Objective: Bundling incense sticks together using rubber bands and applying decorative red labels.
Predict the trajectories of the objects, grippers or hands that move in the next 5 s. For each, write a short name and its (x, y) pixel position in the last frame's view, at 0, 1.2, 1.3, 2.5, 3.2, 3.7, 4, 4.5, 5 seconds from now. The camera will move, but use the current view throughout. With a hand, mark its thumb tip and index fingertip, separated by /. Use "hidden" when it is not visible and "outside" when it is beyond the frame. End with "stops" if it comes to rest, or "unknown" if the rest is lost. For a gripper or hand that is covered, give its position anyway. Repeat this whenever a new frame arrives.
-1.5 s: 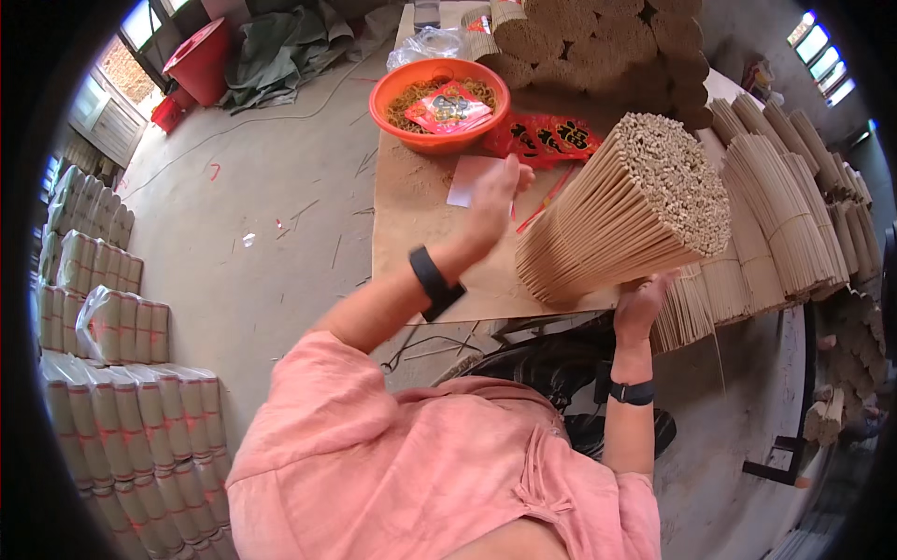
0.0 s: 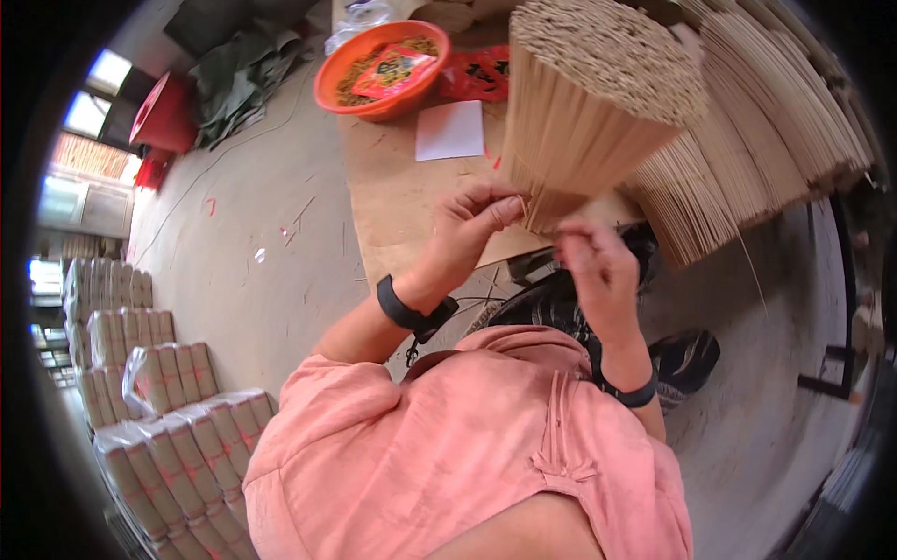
yellow rubber band: (526, 210) (562, 259) (561, 257) (559, 252) (566, 257) (563, 251) (566, 246) (565, 259) (563, 250)
left hand: (518, 207)/(522, 199) (540, 236)/(546, 243) (539, 233)/(546, 240) (526, 246)/(525, 249) (534, 245)/(540, 259) (531, 243)/(573, 221) (533, 233)/(560, 207) (567, 275)/(557, 207) (532, 250)/(549, 219)
right hand: (570, 239)/(567, 235) (597, 236)/(585, 248) (594, 236)/(583, 248) (595, 227)/(583, 236) (611, 236)/(600, 243) (621, 235)/(608, 247) (595, 247)/(577, 246) (585, 248)/(574, 252) (599, 240)/(587, 245)

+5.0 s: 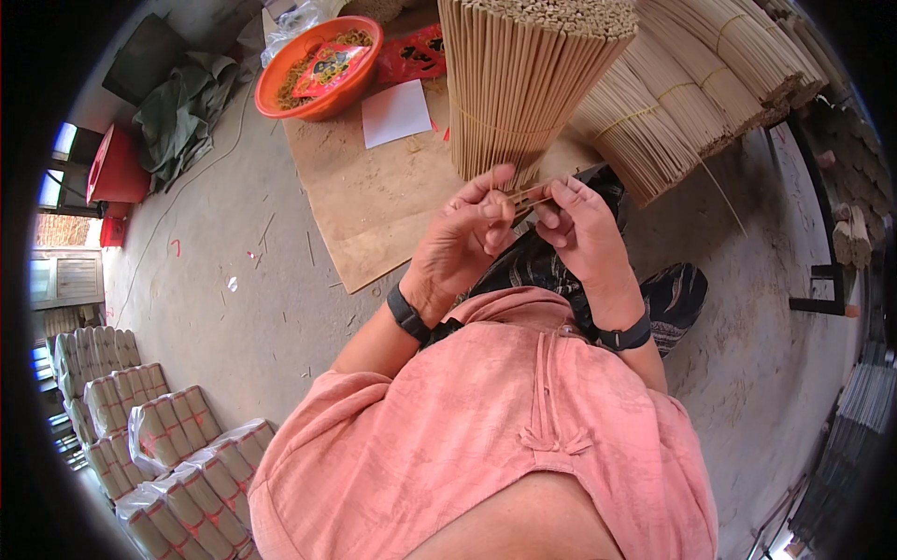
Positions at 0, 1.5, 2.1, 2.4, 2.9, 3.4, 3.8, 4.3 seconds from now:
yellow rubber band: (526, 197) (533, 43) outside outside outside hidden hidden hidden
left hand: (493, 201)/(505, 170) (375, 50)/(373, 38) outside outside outside outside outside (413, 47)/(456, 28)
right hand: (559, 180)/(549, 188) (664, 105)/(685, 103) outside outside outside outside/(591, 10) (635, 19)/(576, 9) (661, 2)/outside

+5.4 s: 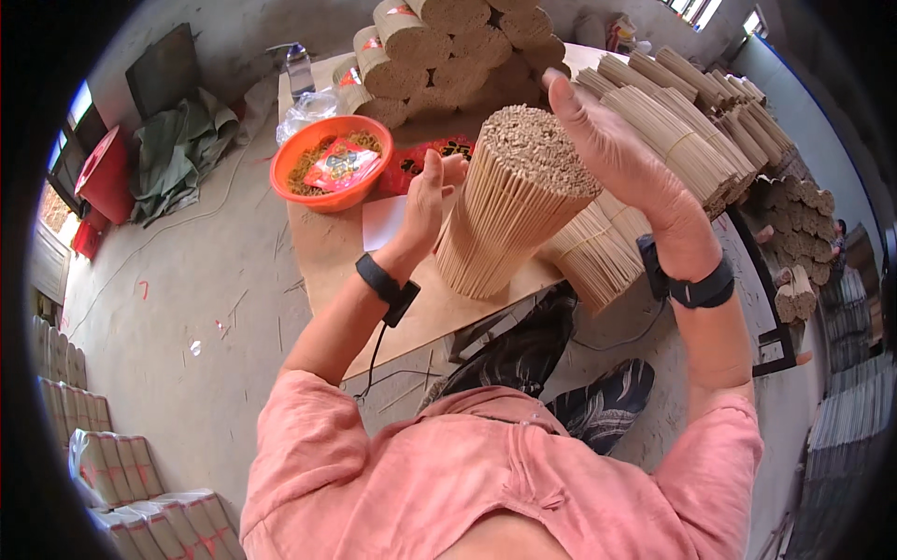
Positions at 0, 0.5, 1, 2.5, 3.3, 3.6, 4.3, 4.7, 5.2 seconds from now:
bundle of incense sticks: (512, 206) (512, 206) (518, 204) (521, 201) (511, 144) (491, 211) (484, 245) stops
yellow rubber band: (516, 175) (516, 175) (516, 175) (516, 175) hidden hidden (477, 158) stops
left hand: (430, 152)/(467, 158) (413, 140)/(458, 145) (449, 217)/(458, 192) (477, 290)/(454, 220) (501, 126)/(502, 83) (482, 185)/(496, 198) (448, 286)/(466, 293) (459, 276)/(475, 283) (442, 241)/(472, 248)
right hand: (538, 110)/(548, 78) (686, 95)/(623, 58) (539, 215)/(531, 198) (535, 228)/(519, 223) (580, 122)/(542, 112) (535, 201)/(503, 206) (549, 292)/(509, 309) (519, 312)/(499, 316) (534, 240)/(503, 231)

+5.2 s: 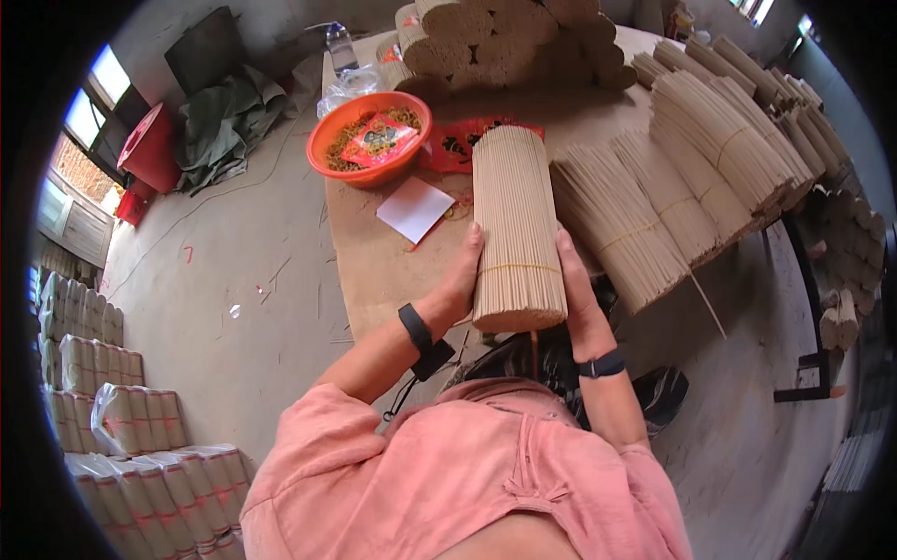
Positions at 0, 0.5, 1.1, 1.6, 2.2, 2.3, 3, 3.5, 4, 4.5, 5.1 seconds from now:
left hand: (472, 225)/(505, 233) (460, 204)/(484, 207) (473, 209)/(485, 208) (465, 210)/(486, 215) (475, 234)/(485, 225) (478, 228)/(489, 221) (470, 226)/(482, 217) (477, 224)/(484, 216) (468, 214)/(486, 215) (459, 221)/(470, 218) (473, 216)/(482, 213)
right hand: (567, 229)/(537, 217) (566, 223)/(541, 217) (565, 227)/(529, 224) (567, 230)/(529, 226) (562, 246)/(539, 233) (560, 244)/(533, 234) (571, 236)/(539, 225) (568, 234)/(528, 230) (568, 239)/(529, 236) (566, 247)/(531, 238) (559, 239)/(523, 234)

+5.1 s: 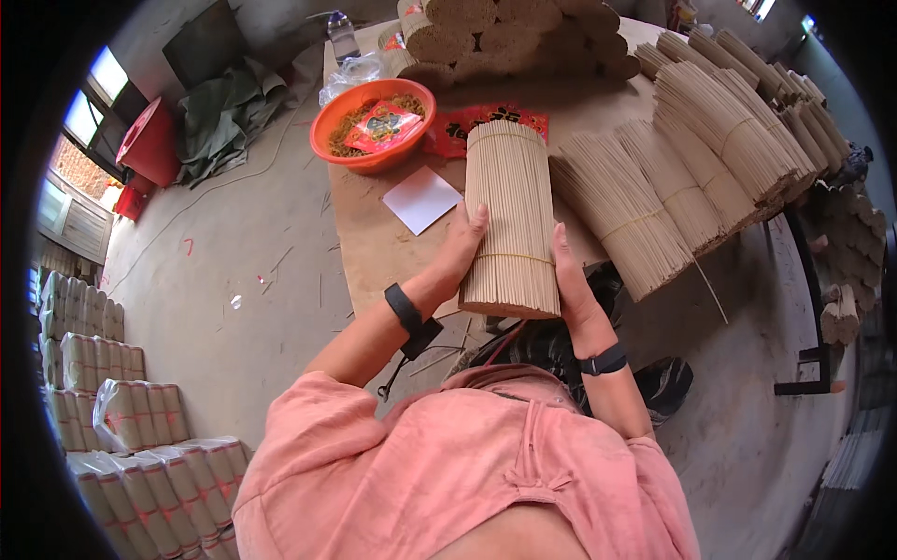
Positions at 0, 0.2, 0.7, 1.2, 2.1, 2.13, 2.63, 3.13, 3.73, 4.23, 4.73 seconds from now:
bundle of incense sticks: (509, 217) (512, 214) (509, 223) (512, 218) (514, 222) (514, 220) (549, 129) (556, 154) (547, 160) (562, 162) (559, 157)
yellow rubber band: (506, 134) (509, 129) (506, 141) (508, 135) (506, 140) (505, 138) (530, 141) (560, 144) (554, 145) hidden hidden
left hand: (481, 202)/(490, 199) (479, 200)/(487, 198) (481, 212)/(481, 204) (490, 210)/(491, 202) (478, 189)/(499, 205) (480, 190)/(501, 204) (503, 122)/(496, 83) (484, 136)/(508, 107) (458, 144)/(491, 149) (483, 159)/(521, 173) (487, 170)/(499, 152)
right hand: (567, 227)/(530, 221) (577, 223)/(534, 220) (578, 226)/(537, 222) (571, 225)/(534, 224) (562, 210)/(533, 219) (561, 208)/(530, 218) (622, 120)/(577, 108) (612, 143)/(593, 124) (656, 57)/(628, 50) (566, 96)/(552, 65) (705, 107)/(656, 83)

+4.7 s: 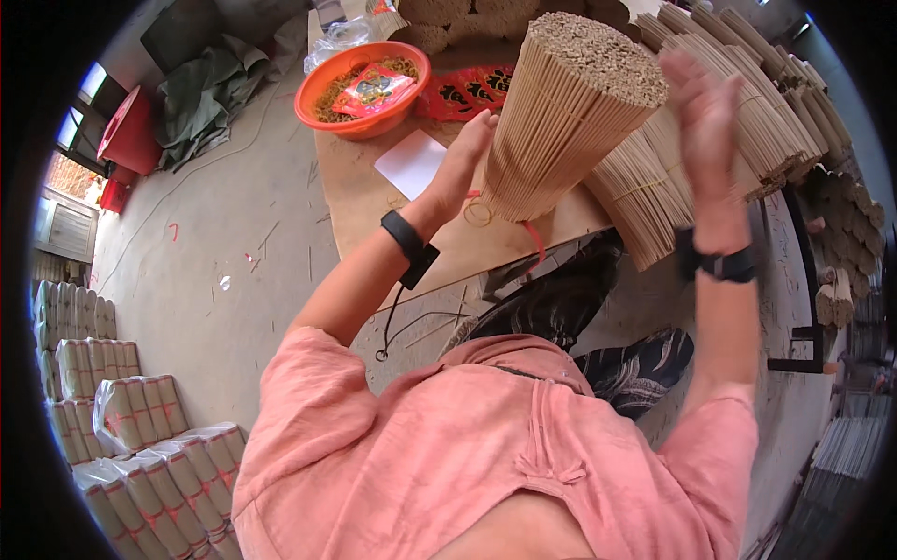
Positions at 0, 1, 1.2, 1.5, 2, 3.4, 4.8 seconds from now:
bundle of incense sticks: (563, 119) (543, 161) (527, 189) stops
yellow rubber band: hidden (540, 55) (521, 104) stops
red diamond label with white back: (411, 164) (411, 164) (411, 164) (411, 164) (411, 164) (410, 167) (526, 186)
left hand: (487, 131)/(497, 113) (547, 171)/(536, 130) (529, 179)/(517, 165) (526, 223)/(501, 190) (505, 202)/(515, 172) (421, 190)/(415, 178) (510, 149)/(520, 155)
right hand: (720, 77)/(668, 49) (583, 154)/(566, 140) (558, 184)/(545, 176) (562, 232)/(551, 217) (606, 221)/(582, 219) (602, 211)/(567, 212) (607, 152)/(599, 143)

